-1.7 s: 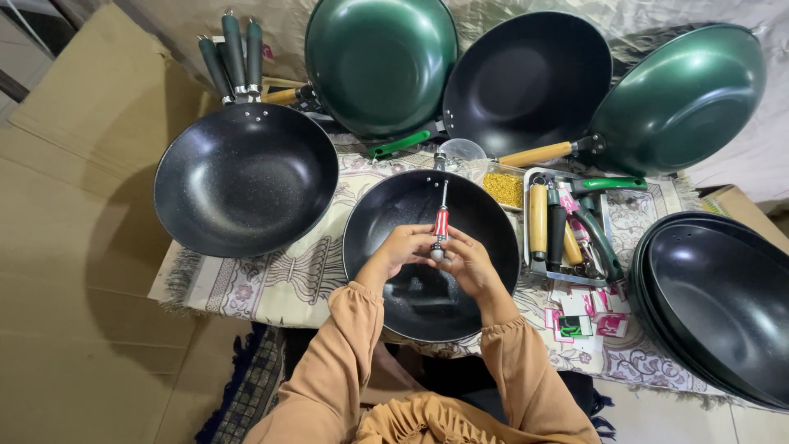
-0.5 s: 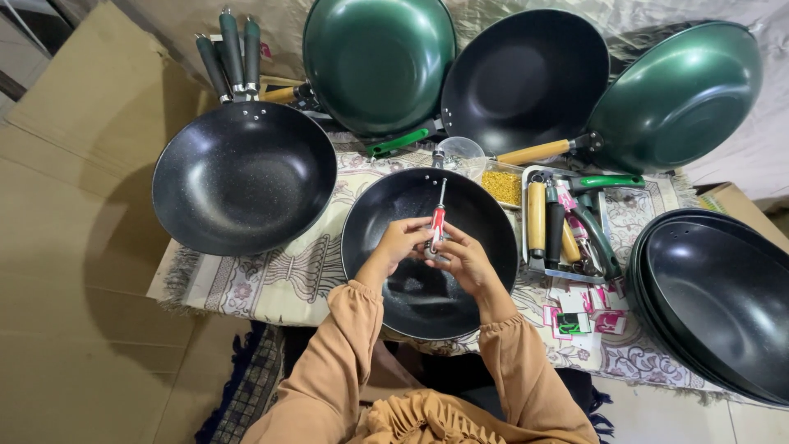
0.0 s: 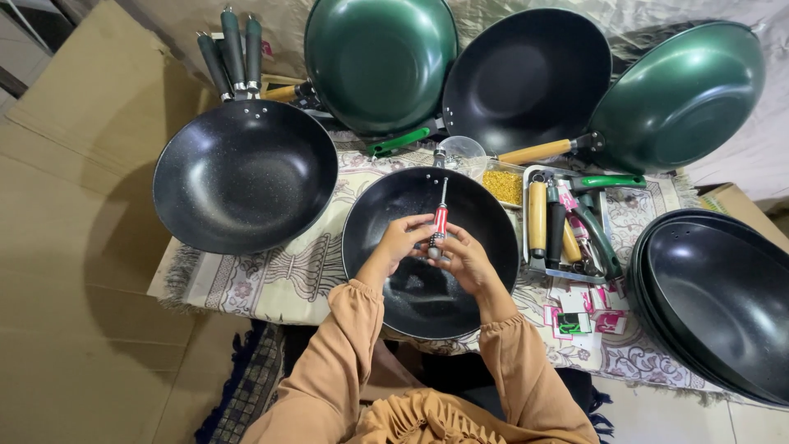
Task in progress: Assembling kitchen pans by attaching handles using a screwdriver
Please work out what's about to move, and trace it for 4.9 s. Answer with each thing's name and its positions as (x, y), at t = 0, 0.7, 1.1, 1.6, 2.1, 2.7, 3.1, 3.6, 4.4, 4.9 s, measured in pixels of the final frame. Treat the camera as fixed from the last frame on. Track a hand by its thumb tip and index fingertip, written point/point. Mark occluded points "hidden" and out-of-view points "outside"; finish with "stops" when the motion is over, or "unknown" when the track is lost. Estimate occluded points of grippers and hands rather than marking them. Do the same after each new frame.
right hand: (435, 242)/(439, 223) (435, 242)/(434, 220) (439, 239)/(438, 220) (439, 236)/(440, 219) (451, 233)/(440, 226) (439, 236)/(441, 224) (437, 240)/(439, 223) stops

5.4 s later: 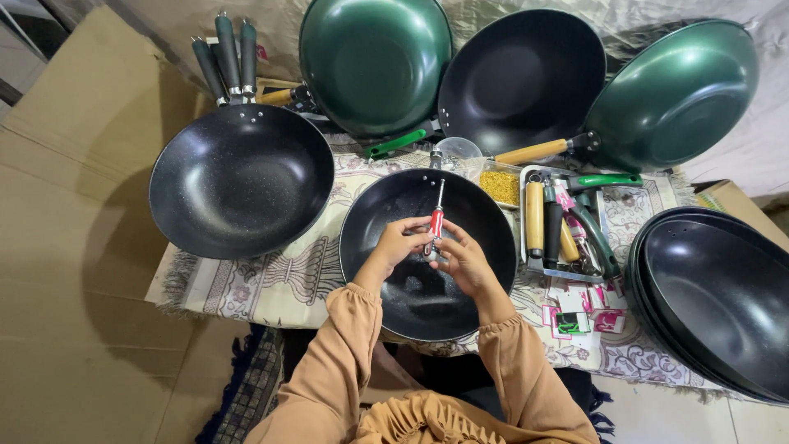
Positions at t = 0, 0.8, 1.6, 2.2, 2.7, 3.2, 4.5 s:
red and white screwdriver: (436, 222) (437, 222) (488, 219) (564, 230) stops
black speckled wok: (428, 255) (428, 255) (428, 255) (428, 255) (425, 249) (421, 259) (408, 247)
left hand: (435, 236)/(429, 219) (435, 235)/(431, 218) (488, 237)/(482, 219) (553, 243)/(568, 225) (532, 231)/(537, 220) (503, 250)/(507, 240) (527, 224)/(521, 222)
right hand: (434, 243)/(439, 220) (437, 238)/(436, 227) (474, 248)/(487, 227) (547, 245)/(564, 231) (543, 244)/(556, 230) (510, 230)/(511, 215) (545, 243)/(549, 241)

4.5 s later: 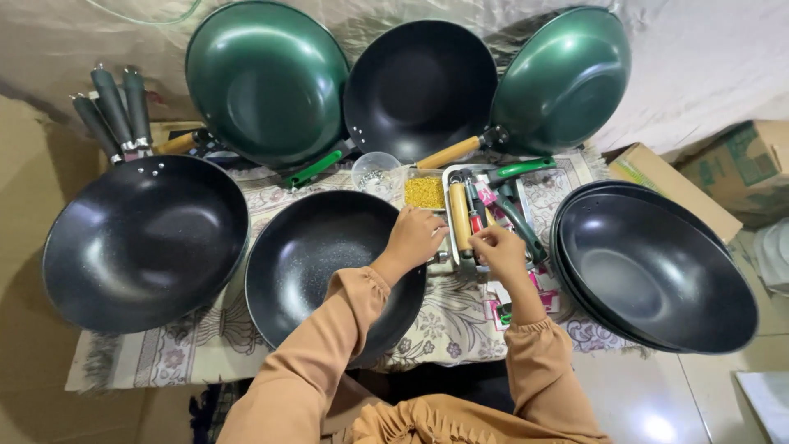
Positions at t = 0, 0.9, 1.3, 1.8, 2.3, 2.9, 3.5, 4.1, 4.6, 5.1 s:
black handle grip: hidden hidden (505, 221) (476, 209) (414, 243) (420, 245) (435, 255) (430, 250) (427, 250) (472, 246)
left hand: (448, 230)/(443, 228) (484, 211)/(478, 194) (506, 213)/(501, 199) (463, 198)/(454, 188) (396, 235)/(405, 242) (392, 242)/(398, 243) (417, 259)/(428, 273) (427, 285)/(418, 256) (430, 275)/(420, 247) (448, 267)/(444, 245)
right hand: (471, 243)/(475, 239) (486, 225)/(489, 216) (497, 218)/(502, 217) (464, 225)/(479, 206) (399, 254)/(417, 231) (412, 247)/(434, 220) (443, 226)/(446, 231) (440, 249)/(446, 222) (423, 264)/(429, 235) (463, 257)/(462, 235)

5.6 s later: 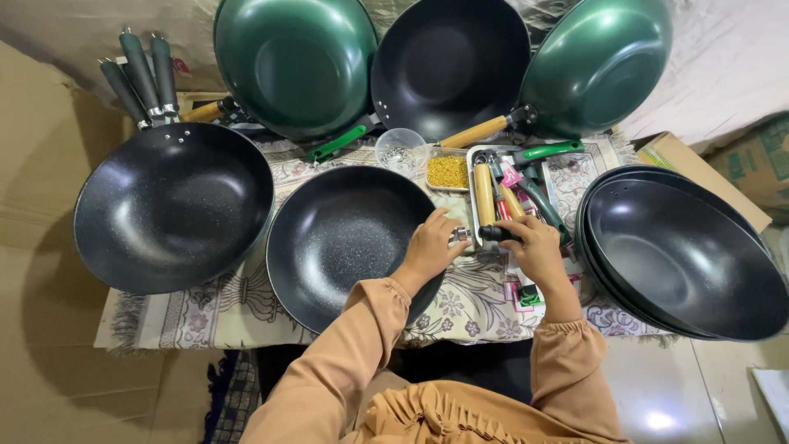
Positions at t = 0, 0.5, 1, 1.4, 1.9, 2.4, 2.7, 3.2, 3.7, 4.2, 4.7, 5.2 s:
green end cap with long eye bolt: hidden hidden hidden hidden hidden hidden hidden hidden hidden (526, 126) (529, 150) (477, 205)
left hand: (469, 244)/(461, 225) (468, 246)/(459, 231) (469, 246)/(458, 233) (468, 247)/(459, 233) (467, 246)/(462, 224) (471, 244)/(461, 228) (472, 245)/(462, 228) (497, 163)/(496, 155) (505, 167)/(505, 149) (508, 150)/(509, 118) (489, 180)/(495, 178) (464, 216)/(467, 221)
right hand: (498, 245)/(495, 226) (497, 244)/(492, 225) (494, 248)/(490, 229) (489, 248)/(483, 228) (480, 248)/(476, 227) (480, 248)/(480, 219) (508, 220)/(513, 202) (524, 177)/(519, 169) (501, 178)/(502, 156) (526, 145)/(530, 117) (506, 162)/(525, 134) (502, 186)/(501, 181)

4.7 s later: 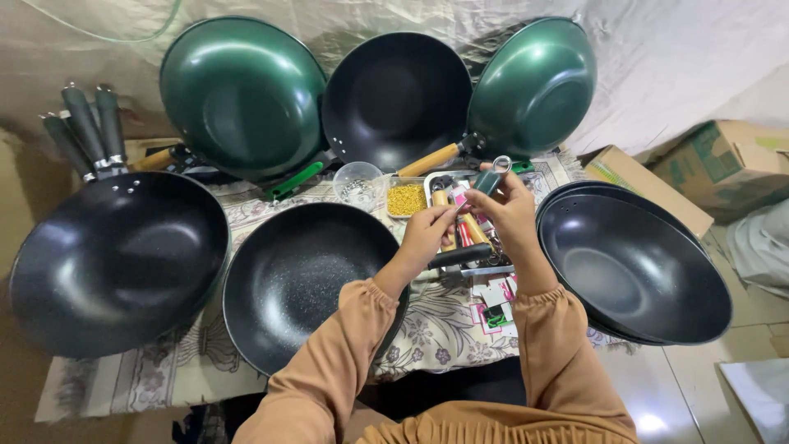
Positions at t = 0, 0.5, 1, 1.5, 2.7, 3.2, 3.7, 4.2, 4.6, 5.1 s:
black speckled wok: (316, 295) (316, 295) (316, 295) (316, 295) (330, 290) (329, 329) (327, 359) (329, 366) (330, 368) (323, 375)
black handle grip: (461, 255) (461, 255) (461, 255) (461, 255) (470, 247) (450, 240) (430, 240) stops
green end cap with long eye bolt: (488, 181) (443, 236) (461, 211) (486, 212) (573, 224) (546, 198) (521, 192) (489, 192) (455, 217) (450, 223)
left hand: (454, 211)/(460, 208) (432, 247)/(435, 251) (445, 227)/(446, 214) (470, 228)/(476, 208) (411, 248)/(416, 235) (396, 261)/(397, 251) (379, 272)/(376, 264) (386, 267)/(391, 253) (430, 262)/(412, 263) (430, 268)/(408, 273)
right hand: (466, 194)/(483, 167) (465, 217)/(464, 212) (482, 204)/(483, 189) (504, 203)/(512, 192) (591, 213)/(621, 204) (563, 187)/(581, 179) (540, 182)/(554, 175) (501, 179)/(513, 171) (460, 205)/(468, 192) (454, 215)/(470, 206)

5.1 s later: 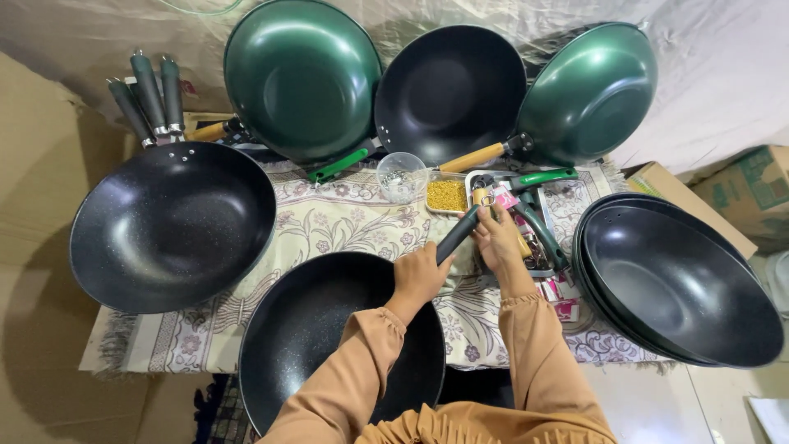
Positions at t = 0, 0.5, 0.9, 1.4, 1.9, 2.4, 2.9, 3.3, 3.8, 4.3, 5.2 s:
black handle grip: (455, 236) (455, 240) (462, 248) stops
green end cap with long eye bolt: (475, 215) (476, 219) (488, 225) (485, 225) (488, 228) stops
right hand: (480, 206)/(495, 199) (480, 210)/(498, 197) (507, 219)/(505, 206) (498, 218)/(502, 208) (511, 215)/(508, 210) (492, 209)/(500, 206) (506, 223)/(509, 201) (502, 228)/(513, 197) (511, 222)/(510, 204) (498, 217)/(498, 206) (508, 217)/(509, 208)

